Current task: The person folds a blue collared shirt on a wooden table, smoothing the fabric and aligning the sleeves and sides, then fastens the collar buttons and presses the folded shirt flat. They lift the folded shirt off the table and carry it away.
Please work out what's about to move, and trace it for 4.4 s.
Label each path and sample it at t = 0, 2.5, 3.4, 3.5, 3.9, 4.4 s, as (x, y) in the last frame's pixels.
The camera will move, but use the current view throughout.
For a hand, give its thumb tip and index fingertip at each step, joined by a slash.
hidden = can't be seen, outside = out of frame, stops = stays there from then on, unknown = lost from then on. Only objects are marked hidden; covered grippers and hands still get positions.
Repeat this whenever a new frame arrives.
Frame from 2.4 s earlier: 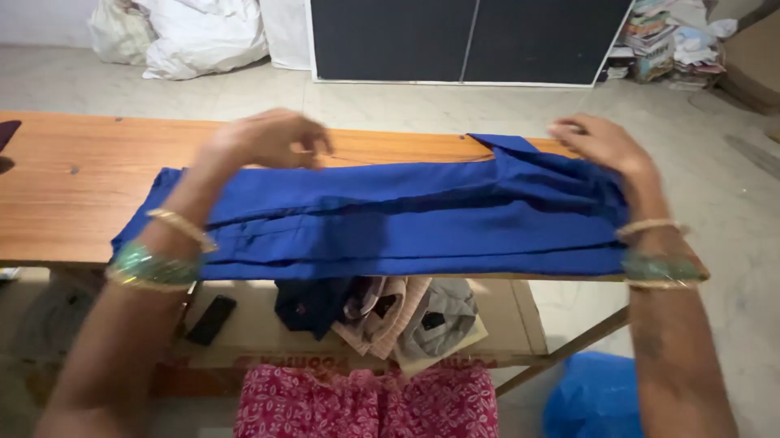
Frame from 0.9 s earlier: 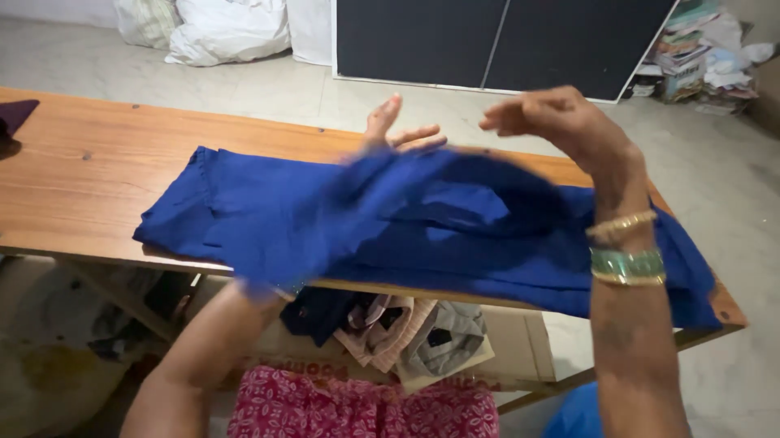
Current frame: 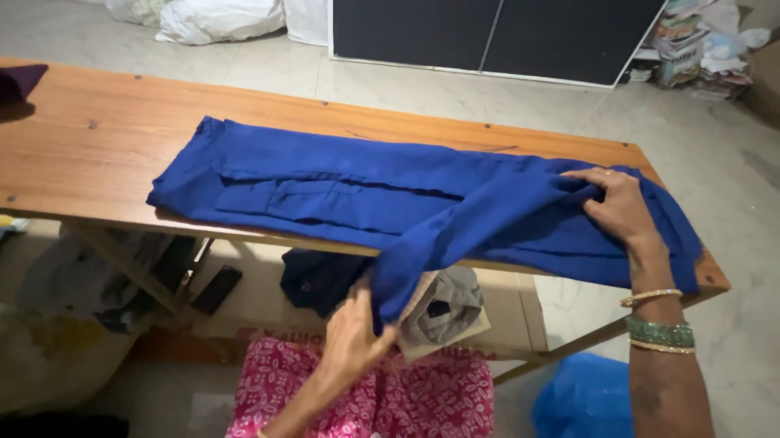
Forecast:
blue collared shirt: (420, 207) (420, 210) (414, 208) (416, 208) (416, 211) (414, 191)
left hand: (396, 328)/(365, 284) (262, 7)/(261, 1) (224, 129)/(234, 127) (232, 133)/(240, 135) (221, 145)/(224, 139) (232, 135)/(216, 123)
right hand: (590, 205)/(564, 173) (582, 165)/(593, 154) (537, 212)/(517, 197) (545, 226)/(517, 209) (546, 202)/(545, 198) (504, 191)/(527, 170)

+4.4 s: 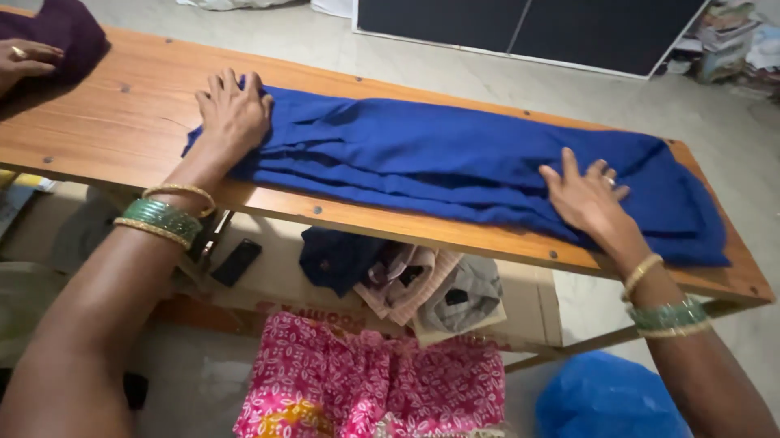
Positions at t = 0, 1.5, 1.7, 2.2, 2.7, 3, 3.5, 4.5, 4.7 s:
blue collared shirt: (451, 164) (375, 145) (368, 150) (363, 153) (364, 151) (362, 152) (369, 154) (377, 154) (387, 152)
left hand: (271, 97)/(255, 83) (548, 113)/(535, 119) (560, 142)/(549, 137) (540, 117)/(530, 113) (556, 87)/(558, 100) (558, 90)/(564, 100) (549, 132)/(552, 119) (572, 201)/(591, 176) (584, 179)/(599, 167)
right hand: (545, 169)/(569, 148) (593, 152)/(588, 118) (598, 139)/(583, 120) (584, 137)/(576, 122) (587, 146)/(580, 109) (583, 143)/(573, 89) (659, 112)/(642, 94) (583, 142)/(567, 140) (605, 130)/(593, 121)

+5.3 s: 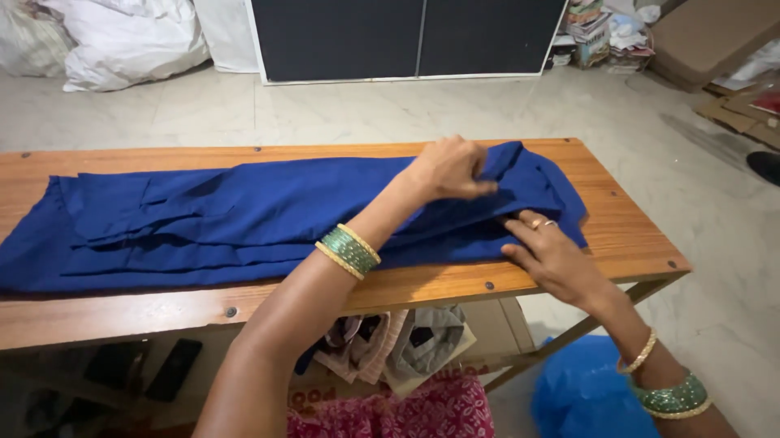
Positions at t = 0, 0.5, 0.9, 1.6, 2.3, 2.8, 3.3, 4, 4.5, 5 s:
blue collared shirt: (299, 219) (302, 221) (302, 217) (303, 215) (300, 216) (304, 217) (310, 222) (325, 234) (310, 222) (347, 212)
left hand: (492, 189)/(471, 174) (471, 168)/(472, 163) (477, 165)/(476, 162) (485, 165)/(483, 159) (487, 161)/(482, 154) (496, 194)/(500, 182) (496, 210)/(489, 199) (306, 247)/(294, 202) (315, 228)/(298, 202) (463, 251)/(472, 217)
right hand: (506, 248)/(507, 223) (491, 248)/(487, 218) (489, 234)/(485, 217) (468, 224)/(485, 214) (457, 236)/(472, 214) (476, 235)/(483, 222) (496, 189)/(490, 162) (454, 209)/(453, 180) (473, 202)/(471, 175) (537, 202)/(534, 179)

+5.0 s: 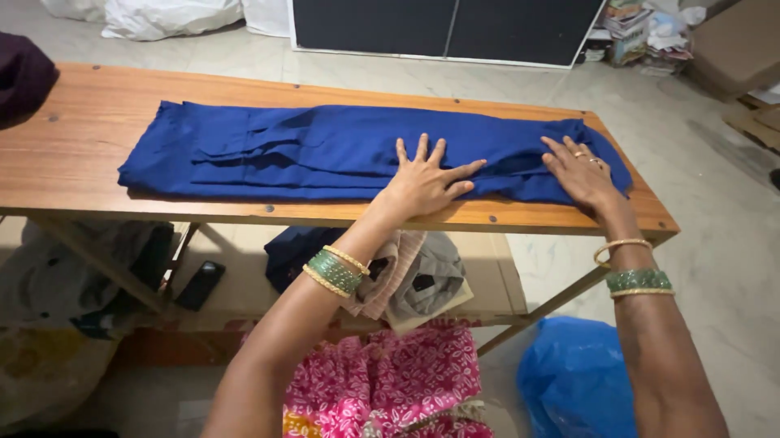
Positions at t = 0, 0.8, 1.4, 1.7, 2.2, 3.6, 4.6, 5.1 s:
blue collared shirt: (372, 150) (379, 155) (395, 154) (397, 154) (399, 151) (400, 161) (392, 161) (390, 160)
left hand: (474, 188)/(486, 160) (475, 193)/(486, 170) (355, 149)/(330, 123) (333, 143)/(292, 107) (331, 141)/(294, 120) (282, 149)/(260, 125) (206, 134)/(171, 139) (189, 132)/(160, 136)
right hand: (548, 156)/(548, 137) (504, 165)/(526, 140) (501, 163)/(520, 138) (502, 162)/(519, 138) (504, 157)/(517, 136) (514, 163)/(526, 140) (504, 161)/(517, 140) (502, 163)/(512, 140)

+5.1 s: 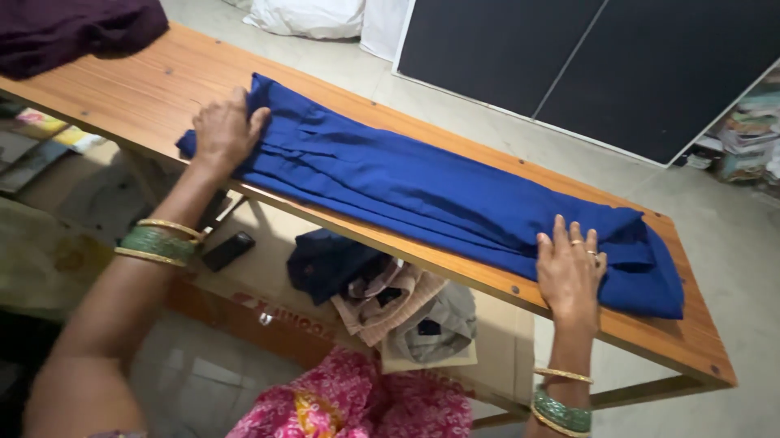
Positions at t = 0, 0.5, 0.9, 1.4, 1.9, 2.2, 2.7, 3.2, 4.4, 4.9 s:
blue collared shirt: (433, 195) (434, 203) (404, 192) (445, 203) (472, 210) (466, 208) (460, 206) (444, 201) (454, 206) (453, 212)
left hand: (267, 111)/(242, 106) (268, 120)/(244, 118) (231, 97)/(219, 98) (375, 95)/(406, 79) (463, 140)/(456, 123) (439, 185)/(436, 145) (427, 177)/(438, 156) (436, 156)/(435, 144) (432, 164)/(430, 154) (440, 162)/(438, 153)
right hand: (542, 235)/(560, 217) (541, 241)/(561, 223) (538, 230)/(557, 203) (536, 231)/(564, 207) (536, 226)/(569, 201) (540, 221)/(577, 204) (378, 192)/(422, 162) (434, 195)/(456, 178) (434, 212)/(455, 208) (363, 188)/(404, 158)

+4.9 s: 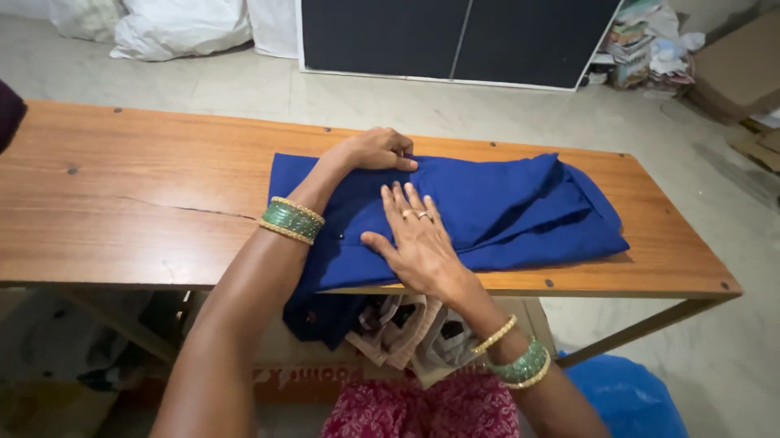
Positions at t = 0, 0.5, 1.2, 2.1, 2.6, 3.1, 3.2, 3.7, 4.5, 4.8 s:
blue collared shirt: (451, 219) (437, 222) (438, 225) (449, 219) (433, 215) (451, 221) (450, 223) (453, 219) (371, 225) (367, 217)
left hand: (415, 169)/(406, 159) (435, 169)/(408, 165) (485, 222)/(500, 186) (495, 241)/(520, 214) (523, 241)/(519, 212) (573, 234)/(539, 182) (574, 225)/(536, 182) (586, 181)/(538, 165) (254, 178)/(294, 203) (265, 174)/(254, 192)
right hand: (364, 235)/(389, 186) (440, 215)/(467, 170) (495, 229)/(517, 197) (557, 184)/(580, 160) (567, 194)/(589, 201) (589, 178)/(576, 190) (594, 179)/(575, 189) (649, 127)/(584, 144) (332, 179)/(307, 176) (418, 163)/(442, 137)

